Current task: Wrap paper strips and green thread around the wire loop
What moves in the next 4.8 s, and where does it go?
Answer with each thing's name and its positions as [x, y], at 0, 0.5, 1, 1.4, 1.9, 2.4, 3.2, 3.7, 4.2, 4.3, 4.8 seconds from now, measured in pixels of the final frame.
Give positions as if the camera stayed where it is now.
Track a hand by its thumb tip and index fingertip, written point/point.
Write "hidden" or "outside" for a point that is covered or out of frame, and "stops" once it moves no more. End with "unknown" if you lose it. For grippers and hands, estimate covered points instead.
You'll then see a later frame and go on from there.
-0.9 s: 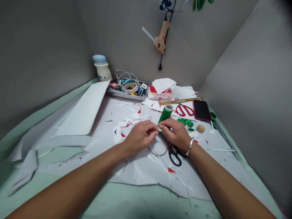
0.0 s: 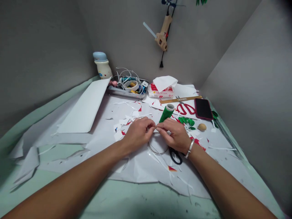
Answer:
green thread-wrapped paper leaf: [156, 127] [156, 125] [156, 124] [157, 122] [160, 127] [160, 129] [157, 121] [159, 127] [162, 132] [160, 128] [161, 132]
right hand: [159, 130]/[155, 131] [158, 131]/[155, 132] [158, 132]/[155, 133] [158, 130]/[155, 132] [161, 125]/[158, 128] [161, 125]/[158, 128] [158, 128]/[155, 130] [160, 125]/[157, 128] [161, 125]/[158, 127] [160, 126]/[157, 128] [162, 124]/[159, 126]

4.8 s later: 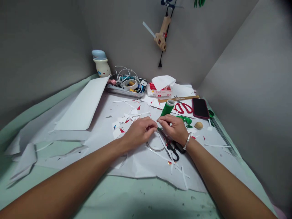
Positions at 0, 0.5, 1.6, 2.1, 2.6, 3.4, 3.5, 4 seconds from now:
green thread-wrapped paper leaf: [158, 130] [158, 128] [157, 126] [157, 125] [156, 128] [155, 121] stops
left hand: [154, 128]/[157, 130] [152, 128]/[155, 130] [154, 128]/[155, 128] [153, 126]/[155, 127] [152, 128]/[155, 130] [150, 122]/[154, 124] stops
right hand: [160, 122]/[157, 124] [158, 124]/[155, 126] [158, 123]/[155, 125] [159, 122]/[156, 124] [158, 124]/[155, 126] [156, 128]/[153, 130] [154, 130]/[151, 131] [155, 130]/[152, 131]

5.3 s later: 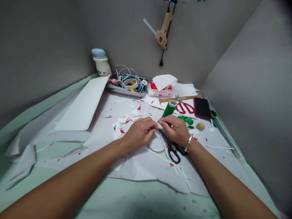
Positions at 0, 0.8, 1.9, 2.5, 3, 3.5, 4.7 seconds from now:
green thread-wrapped paper leaf: [159, 130] [155, 121] [154, 121] [154, 122] [154, 119] [155, 119] [154, 122]
left hand: [154, 129]/[157, 131] [150, 123]/[153, 124] [150, 124]/[153, 125] [150, 124]/[153, 125] [150, 122]/[153, 123] [151, 122]/[153, 123] [150, 125]/[153, 126]
right hand: [160, 123]/[157, 125] [156, 131]/[152, 132] stops

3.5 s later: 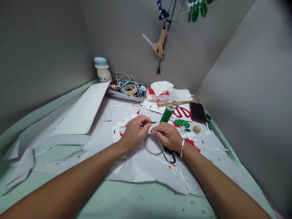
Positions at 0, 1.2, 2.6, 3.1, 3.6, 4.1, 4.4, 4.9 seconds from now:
green thread-wrapped paper leaf: [154, 122] [153, 125] [157, 129] [158, 129] [158, 131] [157, 133] [155, 126] [154, 130]
left hand: [150, 125]/[152, 126] [149, 127]/[152, 128] [152, 129]/[155, 130] [153, 130]/[156, 131] [153, 132]/[156, 134] [152, 133]/[155, 135] [152, 127]/[154, 129] [151, 131]/[153, 133]
right hand: [155, 132]/[152, 134] [154, 133]/[151, 134] [157, 129]/[154, 131] [158, 128]/[155, 130] [158, 126]/[156, 129] [158, 127]/[155, 130] [155, 132]/[153, 135] [157, 130]/[154, 131]

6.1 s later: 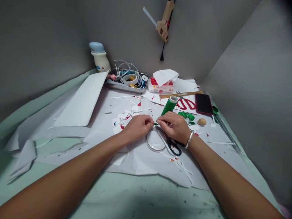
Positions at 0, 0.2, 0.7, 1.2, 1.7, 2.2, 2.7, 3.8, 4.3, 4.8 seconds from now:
green thread-wrapped paper leaf: [156, 124] [157, 126] [157, 121] [156, 124] [155, 118] [158, 125] [154, 117] [160, 124] [155, 122] [156, 118]
left hand: [151, 125]/[153, 127] [153, 127]/[154, 129] [153, 123]/[154, 124] [152, 125]/[154, 127] [152, 120]/[153, 122] [153, 126]/[155, 128] [149, 120]/[153, 121] [154, 125]/[158, 127] [152, 123]/[155, 125] [151, 119]/[154, 120]
right hand: [159, 122]/[156, 124] [159, 121]/[156, 122] [159, 121]/[156, 123] [158, 122]/[155, 124] [157, 124]/[154, 126] [160, 118]/[158, 121] [154, 129]/[154, 130] [160, 119]/[158, 122] [158, 123]/[156, 125] [156, 127]/[154, 128]

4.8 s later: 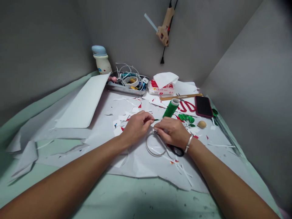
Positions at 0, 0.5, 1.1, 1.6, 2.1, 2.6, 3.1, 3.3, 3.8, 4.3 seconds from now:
green thread-wrapped paper leaf: [156, 120] [158, 119] [159, 120] [160, 124] [161, 127] [159, 128] [156, 119] [159, 126] [158, 118] [157, 118]
left hand: [152, 121]/[154, 123] [154, 121]/[156, 122] [154, 122]/[156, 123] [155, 125]/[158, 126] [155, 127]/[158, 128] [154, 127]/[157, 129] [151, 121]/[154, 122] [153, 126]/[157, 128] [154, 120]/[154, 121] [154, 120]/[155, 120]
right hand: [157, 129]/[154, 131] [159, 126]/[156, 128] [159, 125]/[157, 127] [161, 121]/[158, 123] [161, 121]/[159, 123] [160, 122]/[158, 124] [156, 127]/[153, 128] [160, 122]/[157, 123] [159, 120]/[156, 120] [158, 119]/[157, 120]

